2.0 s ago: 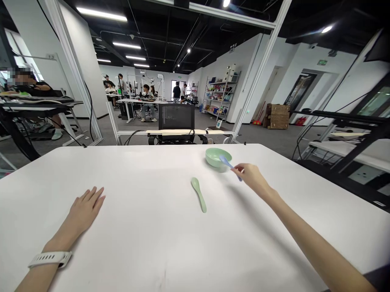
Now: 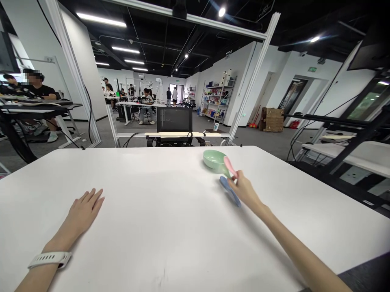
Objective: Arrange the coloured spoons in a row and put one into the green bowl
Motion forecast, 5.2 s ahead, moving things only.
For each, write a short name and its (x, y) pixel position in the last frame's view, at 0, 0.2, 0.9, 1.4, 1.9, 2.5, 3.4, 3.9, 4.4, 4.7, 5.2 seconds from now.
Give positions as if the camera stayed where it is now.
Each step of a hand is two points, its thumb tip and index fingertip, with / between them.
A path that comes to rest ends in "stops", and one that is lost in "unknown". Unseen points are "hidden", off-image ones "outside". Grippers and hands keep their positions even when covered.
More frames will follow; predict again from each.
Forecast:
green spoon: (227, 173) (247, 176) (253, 183) (256, 186) stops
pink spoon: (232, 170) (252, 171) (260, 177) (209, 184) (198, 193) (200, 193) (200, 193) (199, 193) (201, 196) stops
right hand: (228, 180)/(234, 180) (248, 180)/(254, 180) (256, 183)/(262, 184) (212, 187)/(214, 194) (200, 196)/(201, 197) (202, 196)/(201, 198) (202, 195)/(201, 199) (200, 189)/(203, 196) (219, 175)/(218, 176) (234, 179)/(228, 176) (234, 183)/(228, 180)

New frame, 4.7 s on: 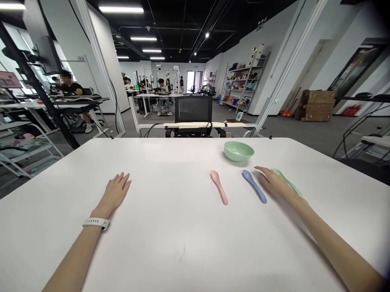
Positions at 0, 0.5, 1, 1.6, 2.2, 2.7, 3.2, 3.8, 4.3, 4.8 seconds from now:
blue spoon: (255, 186) (255, 186) (255, 186) (255, 186) (257, 178) (240, 150) (244, 152) (248, 155) (247, 154) (241, 154)
right hand: (260, 173)/(252, 169) (259, 177)/(251, 174) (258, 177)/(251, 174) (262, 174)/(256, 172) (252, 174)/(253, 172) (240, 149)/(242, 145) unknown

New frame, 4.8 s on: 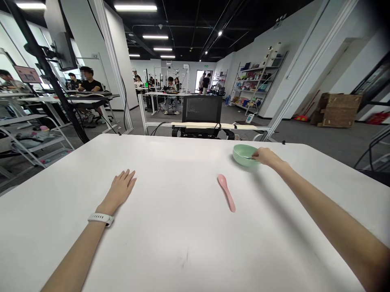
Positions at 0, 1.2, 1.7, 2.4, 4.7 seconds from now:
blue spoon: (251, 158) (308, 188) (267, 186) (270, 187) (299, 191)
green spoon: hidden (298, 188) (268, 195) stops
left hand: (134, 179)/(134, 172) (134, 179)/(134, 172) (134, 179)/(134, 172) (134, 179)/(133, 172) (94, 172)/(108, 165)
right hand: (254, 154)/(253, 158) (303, 188)/(306, 195) (265, 187)/(275, 198) (265, 187)/(273, 197) (297, 187)/(297, 190)

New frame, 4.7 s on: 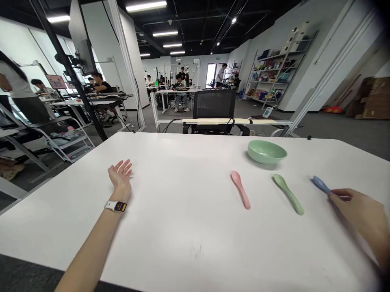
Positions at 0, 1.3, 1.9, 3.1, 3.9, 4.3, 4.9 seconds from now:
blue spoon: (328, 191) (332, 191) (331, 190) (338, 194) (338, 194) (328, 185) (335, 192)
green spoon: (288, 193) (288, 193) (288, 193) (283, 187) (283, 187) (285, 191) (285, 191)
left hand: (114, 165)/(126, 160) (148, 173)/(146, 167) stops
right hand: (325, 186)/(325, 191) (324, 184)/(329, 190) (325, 186)/(328, 190) (277, 181)/(278, 184) (277, 180)/(278, 183) (316, 179)/(318, 181) (327, 185)/(332, 196)

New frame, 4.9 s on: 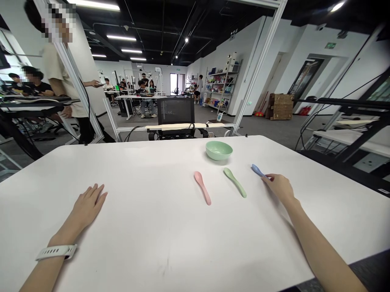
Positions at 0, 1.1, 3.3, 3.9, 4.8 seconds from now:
blue spoon: (263, 175) (256, 172) hidden (226, 153) (222, 153)
right hand: (258, 171)/(262, 178) (247, 171)/(244, 167) unknown

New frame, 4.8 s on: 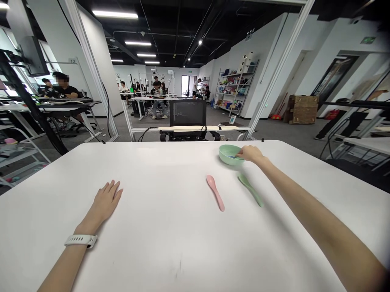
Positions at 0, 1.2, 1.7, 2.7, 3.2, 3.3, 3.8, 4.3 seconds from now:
blue spoon: (236, 157) (279, 184) (282, 186) stops
green spoon: (250, 189) (250, 189) (250, 189) (240, 181) (245, 184) (247, 183) (218, 185) (215, 187)
pink spoon: (215, 191) (215, 191) (215, 191) (241, 178) (244, 180) (245, 178) (249, 188) (249, 188)
right hand: (236, 155)/(239, 157) (283, 187)/(279, 188) (255, 182)/(258, 182) (241, 185)/(244, 187) (245, 186)/(248, 186) (244, 182)/(250, 183) (222, 187)/(219, 190) (215, 188)/(217, 192)

